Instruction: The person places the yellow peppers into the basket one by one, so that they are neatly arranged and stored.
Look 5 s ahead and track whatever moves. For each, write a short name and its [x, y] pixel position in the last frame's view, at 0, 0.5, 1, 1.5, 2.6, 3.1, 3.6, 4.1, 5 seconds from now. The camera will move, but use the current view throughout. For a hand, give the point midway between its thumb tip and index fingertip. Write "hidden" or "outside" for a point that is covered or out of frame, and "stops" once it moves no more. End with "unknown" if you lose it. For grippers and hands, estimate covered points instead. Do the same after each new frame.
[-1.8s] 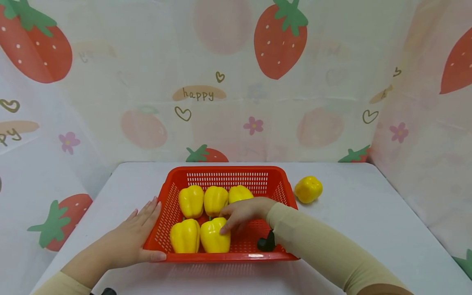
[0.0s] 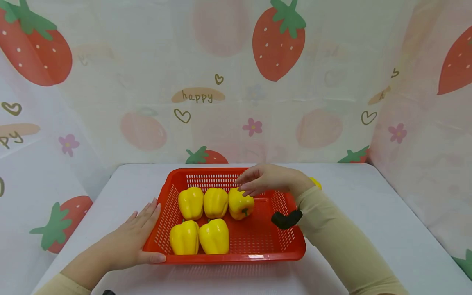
yellow bell pepper: [315, 184] [315, 184] [315, 184] [315, 184] [315, 184] [309, 190] [311, 196] [313, 201] [316, 211]
right hand: [236, 185] [258, 175] [276, 167] [295, 165] [302, 175] [302, 179] [305, 184] [305, 191] [307, 202]

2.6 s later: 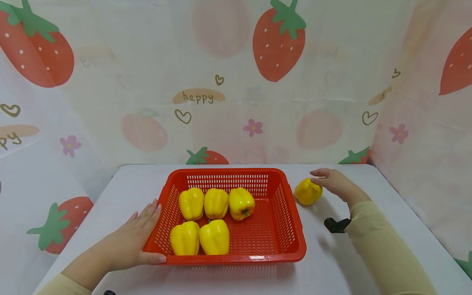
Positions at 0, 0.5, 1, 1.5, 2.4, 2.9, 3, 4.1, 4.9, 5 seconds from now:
yellow bell pepper: [308, 191] [309, 191] [311, 197] [312, 202] [315, 212] [315, 213] [315, 214] [316, 217] [317, 222] [319, 224]
right hand: [302, 175] [302, 179] [306, 185] [306, 191] [308, 203] [306, 203] [306, 204] [307, 206] [300, 211] [302, 212]

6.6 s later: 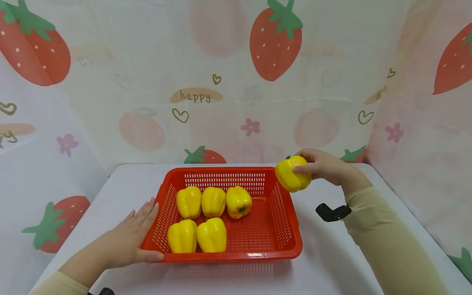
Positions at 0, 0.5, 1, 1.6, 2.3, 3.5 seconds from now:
yellow bell pepper: [294, 174] [261, 183] [247, 196] [239, 212] [246, 235] [241, 238]
right hand: [284, 167] [254, 175] [241, 187] [233, 202] [239, 223] [244, 225]

